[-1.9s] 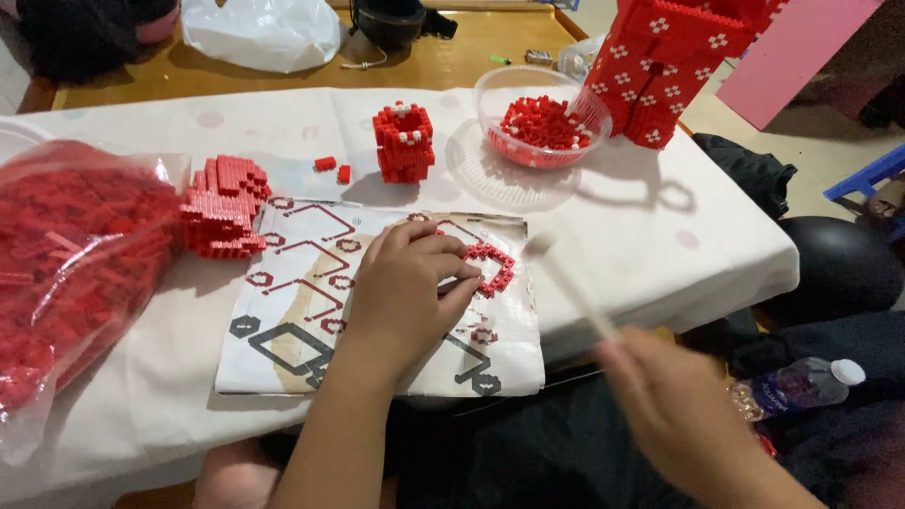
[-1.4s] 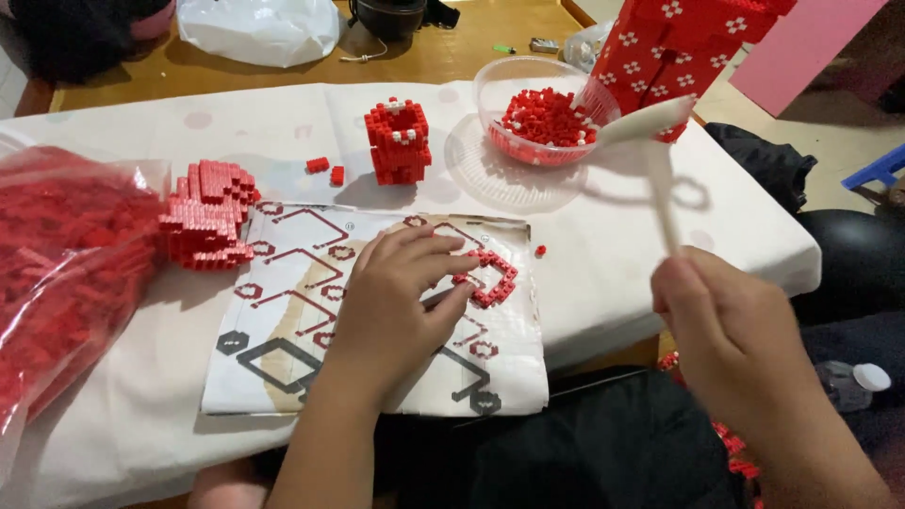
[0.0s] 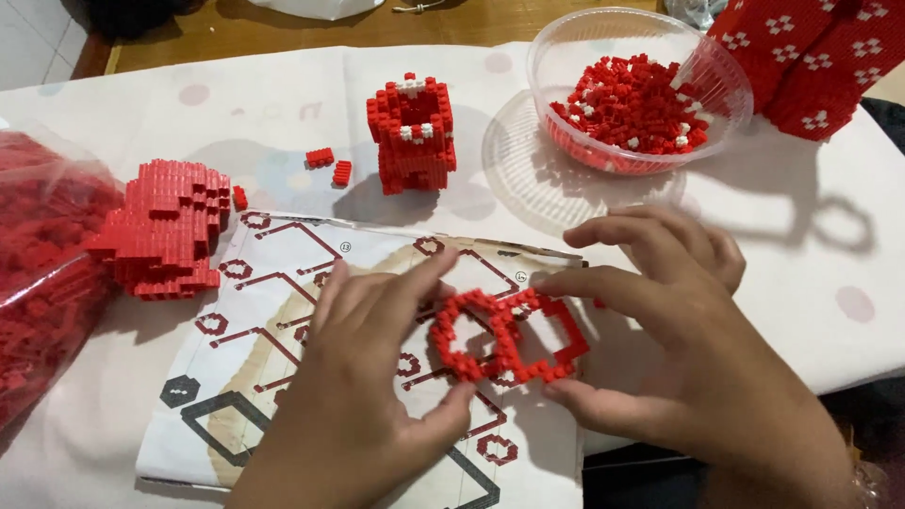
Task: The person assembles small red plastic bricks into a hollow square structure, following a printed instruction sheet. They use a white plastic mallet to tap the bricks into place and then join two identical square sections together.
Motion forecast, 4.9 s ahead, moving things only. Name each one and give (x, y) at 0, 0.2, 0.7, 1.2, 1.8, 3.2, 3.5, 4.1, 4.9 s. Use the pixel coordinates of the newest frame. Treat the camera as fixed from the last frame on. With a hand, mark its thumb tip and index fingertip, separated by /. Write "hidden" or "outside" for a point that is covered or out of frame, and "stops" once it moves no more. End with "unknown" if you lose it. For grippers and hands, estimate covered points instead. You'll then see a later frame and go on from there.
square red brick ring with white studs: (543, 336) (514, 340) (494, 343) (490, 345) (492, 350) (496, 384) (501, 389) (504, 386) (500, 432)
rounded red brick ring: (472, 335) (489, 344) (485, 343) (483, 344) (485, 335) (491, 371) (496, 373) (499, 378) (498, 422)
left hand: (471, 384)/(453, 248) (481, 395)/(469, 254) (475, 393)/(469, 262) (473, 360)/(466, 262) (473, 377)/(461, 311) (454, 408)/(396, 402) (491, 404)/(480, 365) (482, 424)/(487, 369) (511, 434)/(513, 390)
right hand: (549, 394)/(540, 299) (524, 399)/(518, 305) (506, 399)/(511, 308) (500, 400)/(510, 317) (502, 377)/(525, 295) (553, 427)/(541, 338) (530, 463)/(537, 330) (529, 461)/(524, 328) (530, 452)/(533, 385)

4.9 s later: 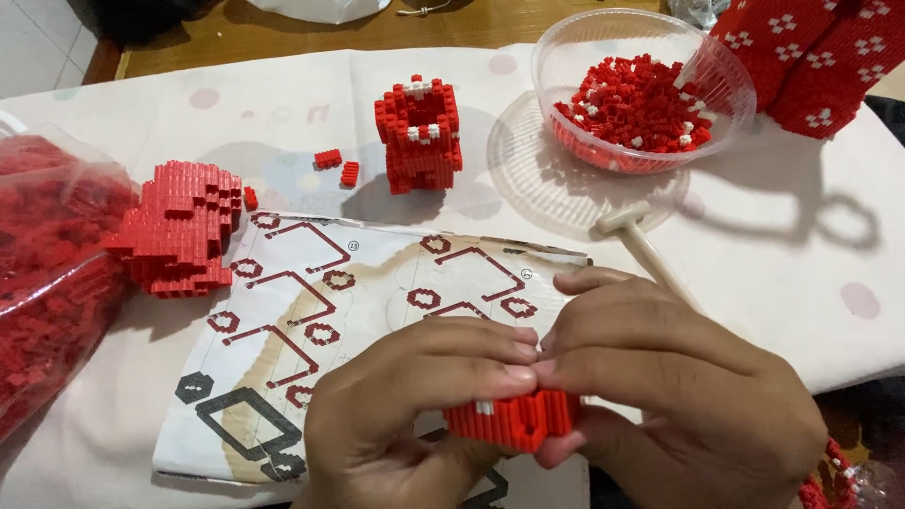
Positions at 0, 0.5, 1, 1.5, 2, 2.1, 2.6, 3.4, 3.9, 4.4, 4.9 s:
white plastic mallet: (653, 263) (653, 263) (653, 263) (653, 263) (653, 263) (653, 263) (653, 263) (653, 263) (653, 263) (701, 295) (694, 422)
square red brick ring with white studs: (512, 417) (532, 401) (512, 388) (495, 373) (506, 421) (499, 437) (517, 424) (549, 383) (469, 343) (485, 323) (488, 317)
rounded red brick ring: (509, 407) (529, 390) (511, 378) (494, 364) (503, 414) (496, 430) (513, 413) (546, 372) (469, 338) (485, 319) (488, 311)
left hand: (523, 418)/(524, 376) (525, 447)/(508, 355) (514, 425)/(513, 358) (495, 400)/(492, 341) (531, 464)/(519, 397) (535, 482)/(517, 411) (517, 475)/(507, 400) (513, 421)/(509, 354) (463, 318)/(460, 267) (492, 371)/(492, 284) (507, 355)/(492, 268)
right hand: (540, 436)/(543, 373) (554, 429)/(550, 345) (547, 422)/(530, 350) (539, 399)/(533, 330) (535, 449)/(544, 374) (550, 460)/(549, 387) (551, 452)/(552, 371) (572, 406)/(588, 337) (674, 338)/(700, 280) (711, 338)/(759, 375) (714, 365)/(718, 334)

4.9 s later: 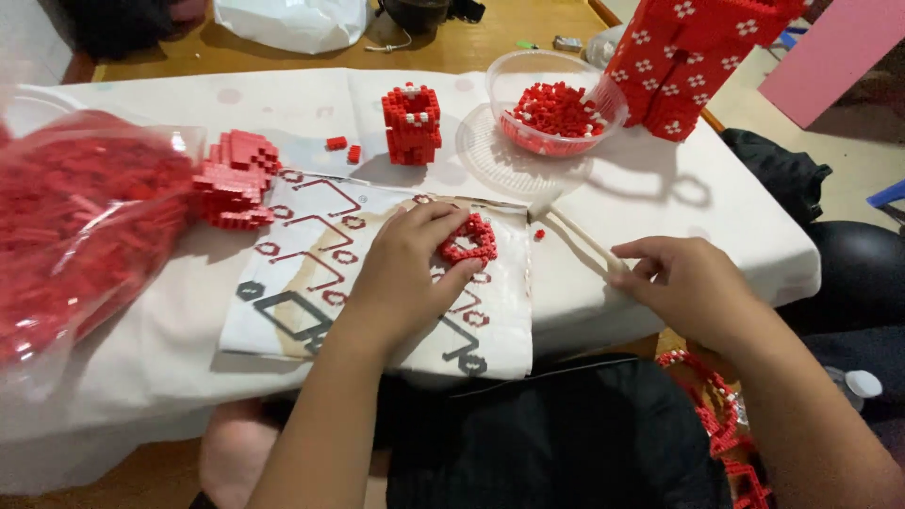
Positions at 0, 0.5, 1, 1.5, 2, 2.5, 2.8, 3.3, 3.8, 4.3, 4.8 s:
white plastic mallet: (581, 236) (606, 248) (597, 356) (591, 368) (626, 330) (608, 341) (531, 335) (562, 328) (548, 313) (602, 330) (639, 390)
left hand: (482, 263)/(469, 211) (477, 281)/(472, 222) (479, 287)/(478, 224) (477, 287)/(475, 222) stops
right hand: (614, 276)/(617, 262) (610, 255)/(614, 272) (580, 327)/(589, 330) (579, 322)/(586, 330) (585, 318)/(576, 332) (567, 316)/(562, 332) (541, 320)/(546, 343) (526, 306)/(535, 328) (523, 296)/(532, 323) (579, 308)/(585, 333) (579, 328)/(570, 353)

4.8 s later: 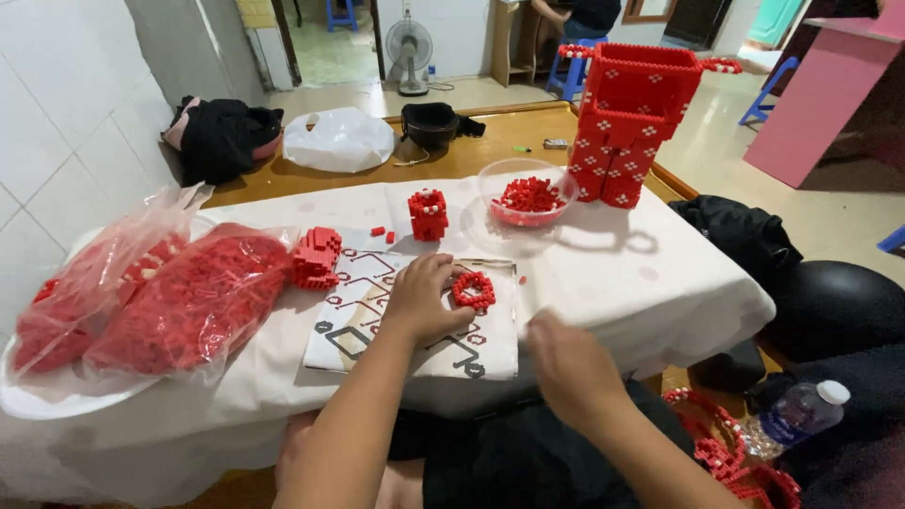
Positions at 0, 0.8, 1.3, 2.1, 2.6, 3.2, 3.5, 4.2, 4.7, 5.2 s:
white plastic mallet: (523, 311) (500, 263) (519, 276) (532, 263) (509, 292) (541, 284) (509, 306) (582, 277) (522, 240) (511, 249)
square red brick ring with white studs: (474, 291) (476, 291) (476, 291) (477, 289) (477, 293) (476, 292) (476, 293) (466, 278) (427, 304) (430, 342)
rounded red brick ring: (474, 288) (476, 288) (476, 288) (477, 287) (477, 290) (475, 289) (475, 290) (466, 276) (426, 302) (430, 342)
left hand: (474, 314)/(465, 274) (482, 316)/(468, 275) (483, 317)/(464, 280) (477, 316)/(468, 275) (480, 318)/(464, 279) (479, 316)/(465, 277) (479, 315)/(464, 283) (468, 303)/(460, 272) (435, 330)/(415, 292) (440, 384)/(410, 305)
right hand: (540, 329)/(540, 351) (513, 304)/(512, 340) (534, 317)/(529, 352) (547, 299)/(544, 332) (526, 307)/(536, 343) (532, 333)/(532, 365) (514, 322)/(519, 358) (587, 314)/(576, 349) (545, 267)/(548, 299) (538, 269)/(542, 296)

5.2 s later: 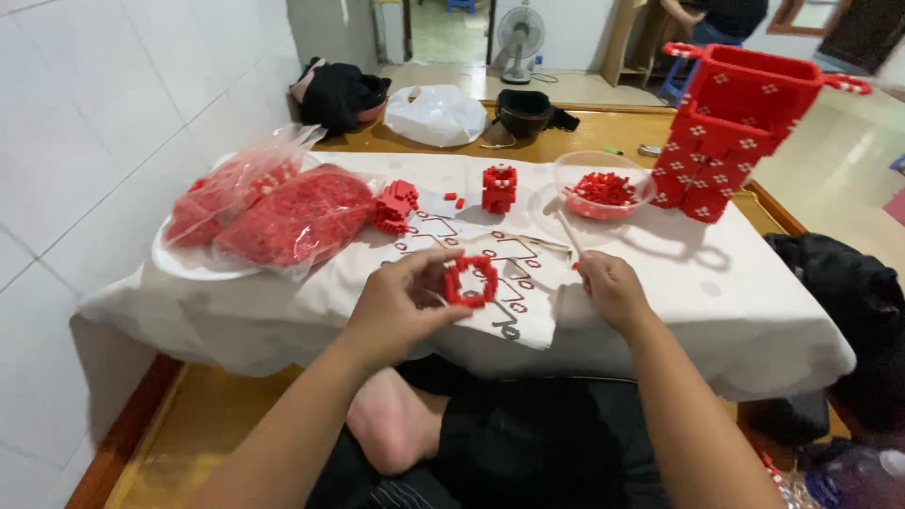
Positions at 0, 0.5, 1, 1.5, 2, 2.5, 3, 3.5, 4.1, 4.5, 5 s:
white plastic mallet: (568, 230) (585, 220) (586, 224) (575, 226) (582, 226) (588, 226) (587, 223) (590, 224) (592, 225) (551, 246) (531, 225)
square red brick ring with white studs: (471, 281) (340, 335) (370, 339) (395, 326) (383, 309) (306, 367) (247, 379) (307, 386) (323, 382) (380, 296) (465, 212)
rounded red brick ring: (471, 281) (340, 335) (370, 339) (395, 326) (383, 309) (306, 367) (247, 379) (307, 386) (323, 382) (380, 296) (465, 212)
left hand: (471, 317)/(461, 248) (301, 372)/(339, 296) (368, 371)/(351, 301) (399, 355)/(377, 297) (406, 361)/(364, 277) (260, 417)/(314, 307) (228, 446)/(227, 318) (357, 435)/(269, 336) (377, 411)/(202, 396) (364, 326)/(387, 283) (437, 208)/(463, 205)
right hand: (590, 254)/(588, 281) (599, 253)/(602, 278) (600, 255)/(602, 281) (592, 258)/(596, 286) (597, 257)/(602, 285) (601, 258)/(603, 283) (602, 256)/(605, 285) (605, 258)/(608, 284) (605, 259)/(608, 283) (576, 264)/(587, 284) (541, 238)/(563, 233)

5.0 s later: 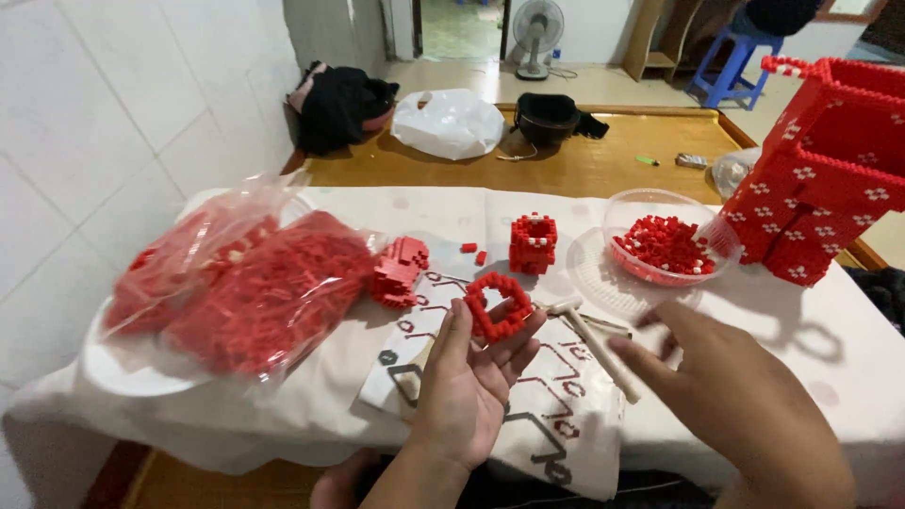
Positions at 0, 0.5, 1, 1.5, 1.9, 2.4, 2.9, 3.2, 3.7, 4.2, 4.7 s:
square red brick ring with white studs: (498, 307) (605, 287) (632, 285) (575, 307) (575, 301) (574, 301) (575, 304) (576, 309) (575, 316) (554, 315) (550, 309)
rounded red brick ring: (498, 307) (605, 287) (632, 285) (575, 302) (575, 296) (574, 296) (576, 299) (576, 304) (576, 311) (555, 308) (551, 302)
small hollow red brick tower: (532, 243) (532, 243) (537, 226) (557, 342) (562, 336) (563, 344) (565, 347) (565, 352) (564, 357) (542, 351) (536, 342)
left hand: (459, 305)/(495, 294) (567, 269)/(530, 238) (583, 259)/(541, 205) (598, 355)/(564, 286) (593, 358)/(559, 276) (592, 361)/(556, 272) (591, 365)/(562, 282) (592, 372)/(568, 292) (591, 380)/(567, 301) (546, 380)/(553, 286) (545, 366)/(542, 287)
right hand: (608, 346)/(636, 329) (601, 317)/(613, 264) (627, 320)/(674, 249) (583, 337)/(587, 298) (600, 325)/(582, 296) (601, 314)/(579, 295) (599, 318)/(581, 302) (601, 324)/(582, 309) (601, 336)/(579, 314) (625, 366)/(654, 350) (635, 362)/(648, 359)

